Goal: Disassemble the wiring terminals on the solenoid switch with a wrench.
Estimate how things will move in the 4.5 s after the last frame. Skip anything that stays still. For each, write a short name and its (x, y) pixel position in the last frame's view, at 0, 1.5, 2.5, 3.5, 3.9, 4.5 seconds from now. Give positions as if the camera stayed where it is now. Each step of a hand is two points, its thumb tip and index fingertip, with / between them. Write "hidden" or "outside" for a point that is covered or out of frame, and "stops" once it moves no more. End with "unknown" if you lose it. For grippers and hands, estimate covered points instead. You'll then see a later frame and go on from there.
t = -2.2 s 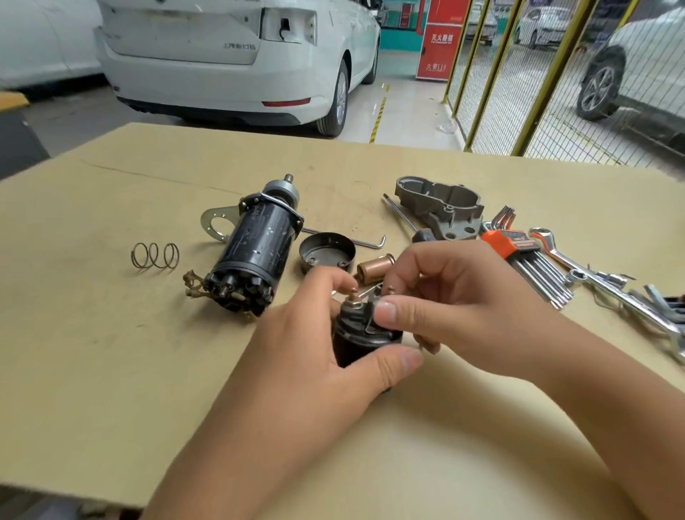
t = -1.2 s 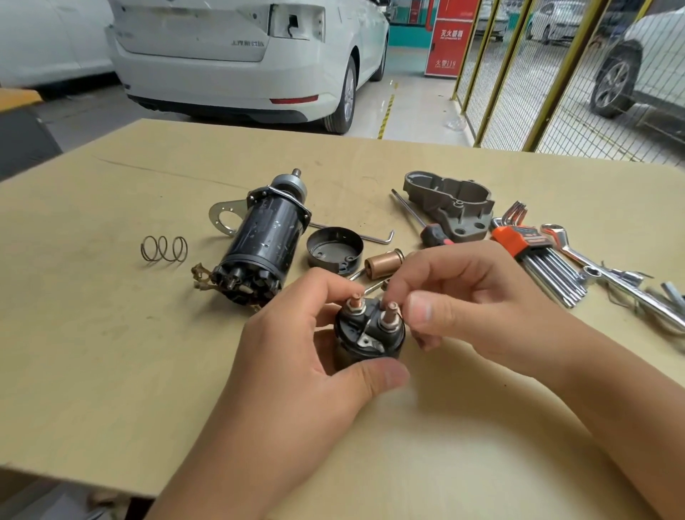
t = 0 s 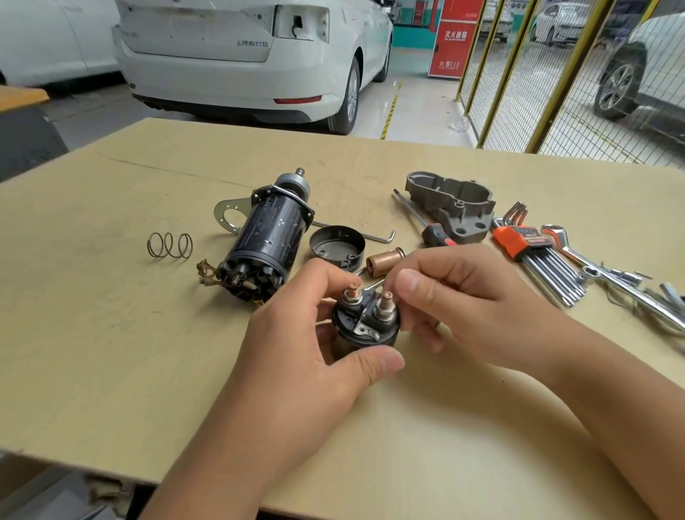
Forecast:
black solenoid switch: (366, 326) (356, 319) (354, 318) (358, 320) (357, 318) (362, 322)
small hex nut: (385, 311) (375, 295) (379, 296) stops
left hand: (398, 371)/(371, 297) (391, 355)/(368, 291) (394, 356)/(370, 290) (390, 357)/(371, 288) stops
right hand: (393, 278)/(391, 308) (379, 292)/(373, 294) (362, 315)/(389, 297) (372, 308)/(372, 268) (369, 306)/(371, 273) (397, 276)/(385, 274)

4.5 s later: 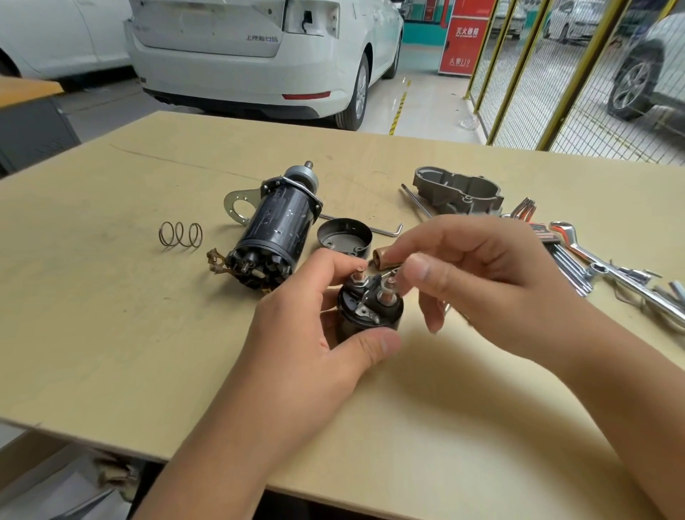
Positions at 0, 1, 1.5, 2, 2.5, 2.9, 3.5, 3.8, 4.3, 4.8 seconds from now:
black solenoid switch: (369, 310) (367, 311) (376, 311) (383, 314) (385, 311) (383, 311) (377, 314) (376, 312) (387, 309) (389, 302)
small hex nut: (390, 286) (387, 284) (391, 275) (388, 269) (386, 263) (399, 265) (393, 276) (390, 272) hidden hidden
left hand: (395, 347)/(383, 278) (399, 343)/(378, 273) (382, 316)/(364, 281) (367, 283)/(380, 276) (365, 278)/(376, 279) (363, 282)/(372, 272) (348, 275)/(365, 275) (346, 275)/(371, 276) (358, 284)/(381, 259) (382, 306)/(385, 267)
right hand: (405, 265)/(393, 263) (391, 286)/(388, 284) (402, 275)/(387, 274) (394, 267)/(394, 264) (395, 260)/(384, 265) (408, 248)/(391, 254) (410, 249)/(392, 257) (399, 274)/(385, 264) (403, 271)/(390, 268) (417, 243)/(407, 238)

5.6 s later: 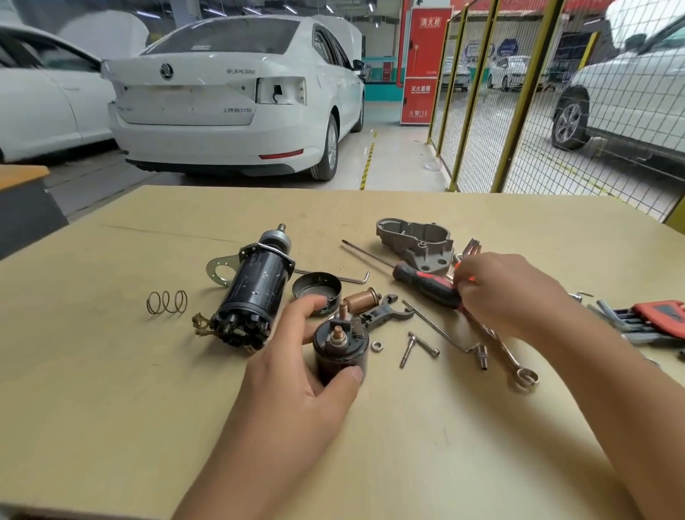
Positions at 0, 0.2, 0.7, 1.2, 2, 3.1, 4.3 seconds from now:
black solenoid switch: (340, 351) (343, 353) (343, 352) (339, 351) (338, 351) (346, 354) (353, 357)
silver combination wrench: (489, 332) (491, 339) (502, 330) (437, 314) (427, 372) (452, 393) (377, 357)
small hex nut: (338, 341) (346, 342) (350, 340) (353, 338) (356, 331) (364, 333) (363, 336)
red and black screwdriver: (412, 276) (413, 279) (397, 282) stops
left hand: (358, 382)/(338, 305) (372, 379)/(333, 307) (375, 378)/(352, 311) (363, 370)/(338, 306) (375, 367)/(353, 321) (379, 365)/(361, 335) (400, 371)/(360, 342)
right hand: (475, 287)/(459, 289) (469, 324)/(452, 287) (476, 299)/(464, 278) (416, 299)/(404, 236) (373, 339)/(366, 335) (380, 348)/(400, 361) (380, 348)/(385, 364)

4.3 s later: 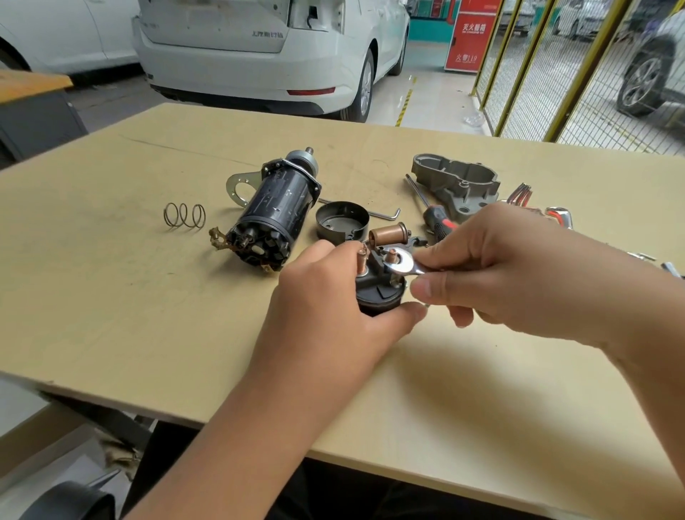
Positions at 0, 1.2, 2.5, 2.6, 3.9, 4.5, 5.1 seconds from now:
black solenoid switch: (378, 285) (358, 279) (342, 266) (336, 269) (361, 309) (353, 292) (358, 292)
silver combination wrench: (420, 267) (408, 270) (372, 246) (383, 231) (409, 298) (390, 287) (467, 322)
small hex nut: (393, 263) (380, 262) (355, 253) (347, 251) (383, 299) (373, 284) (365, 271)
left hand: (429, 305)/(387, 271) (391, 314)/(370, 277) (385, 283)/(353, 216) (384, 286)/(346, 213) (383, 341)/(394, 226) (414, 312)/(379, 231) (394, 305)/(362, 205)
right hand: (411, 277)/(414, 296) (406, 289)/(416, 302) (382, 259)/(397, 293) (391, 248)/(402, 278) (421, 312)/(430, 332) (394, 297)/(409, 327) (386, 300)/(412, 325)

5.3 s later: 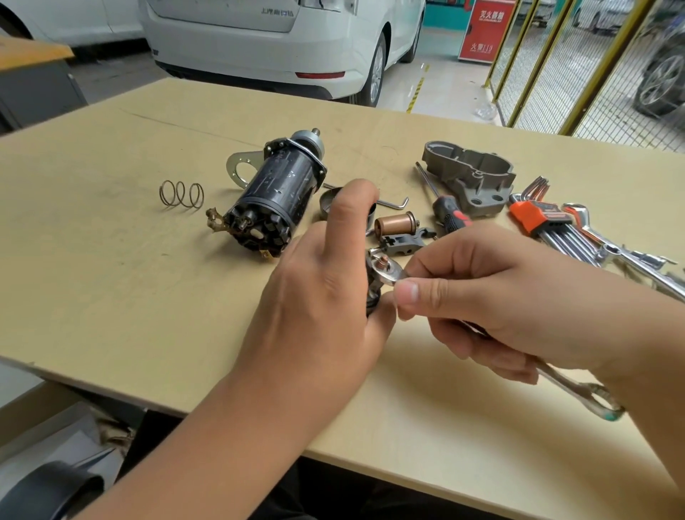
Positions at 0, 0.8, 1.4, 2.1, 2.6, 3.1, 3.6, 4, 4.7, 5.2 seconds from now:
black solenoid switch: (372, 289) (359, 282) (359, 292) (374, 293) (374, 296) (356, 293) (359, 293) (333, 276) (359, 296) (360, 298)
silver combination wrench: (487, 335) (384, 272) (399, 283) (424, 241) (415, 247) (398, 272) (400, 283) (401, 272) (517, 337) (405, 274)
small hex nut: (380, 267) (370, 267) (379, 277) hidden hidden hidden hidden (353, 257) (385, 271) (385, 272)
left hand: (403, 292)/(377, 187) (374, 299)/(371, 219) (382, 309)/(378, 225) (416, 323)/(399, 183) (401, 331)/(405, 182) (397, 341)/(368, 188) (390, 339)/(384, 192) (380, 316)/(352, 223) (403, 332)/(395, 254) (402, 349)/(377, 265)
right hand: (396, 298)/(422, 328) (379, 288)/(446, 316) (389, 294)/(432, 315) (387, 275)/(417, 279) (386, 264)/(394, 267) (380, 277)/(384, 270) (393, 277)/(388, 273) (414, 267)/(409, 286) (411, 304)/(449, 321) (414, 281)/(408, 305)

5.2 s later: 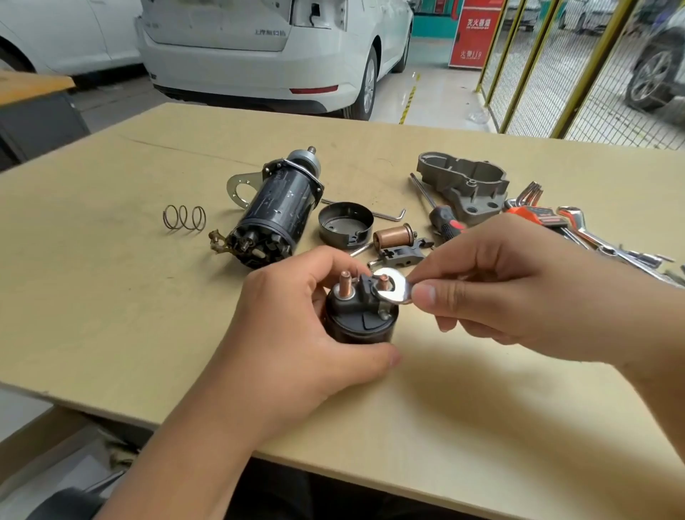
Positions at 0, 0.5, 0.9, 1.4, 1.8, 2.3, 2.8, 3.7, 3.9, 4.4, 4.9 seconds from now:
black solenoid switch: (361, 313) (368, 309) (371, 317) (367, 305) (367, 303) (360, 296) stops
silver combination wrench: (404, 288) (410, 290) (430, 290) (419, 254) (418, 268) (416, 248) (414, 251) (406, 255) (407, 254) (412, 251) (417, 251)
small hex nut: (384, 287) (391, 287) (387, 306) (384, 294) (381, 286) (378, 275) (376, 274) hidden hidden hidden hidden
left hand: (404, 362)/(376, 280) (428, 359)/(371, 274) (391, 361)/(393, 264) (412, 347)/(378, 244) (411, 343)/(379, 247) (401, 337)/(364, 248) stops
right hand: (412, 296)/(408, 319) (426, 291)/(433, 322) (425, 320)/(435, 320) (379, 290)/(408, 287) (391, 284)/(402, 285) (388, 266)/(396, 270) (389, 262)/(396, 271) (373, 276)/(389, 275) (376, 270)/(384, 268) (374, 271)/(384, 257) (371, 271)/(386, 254)

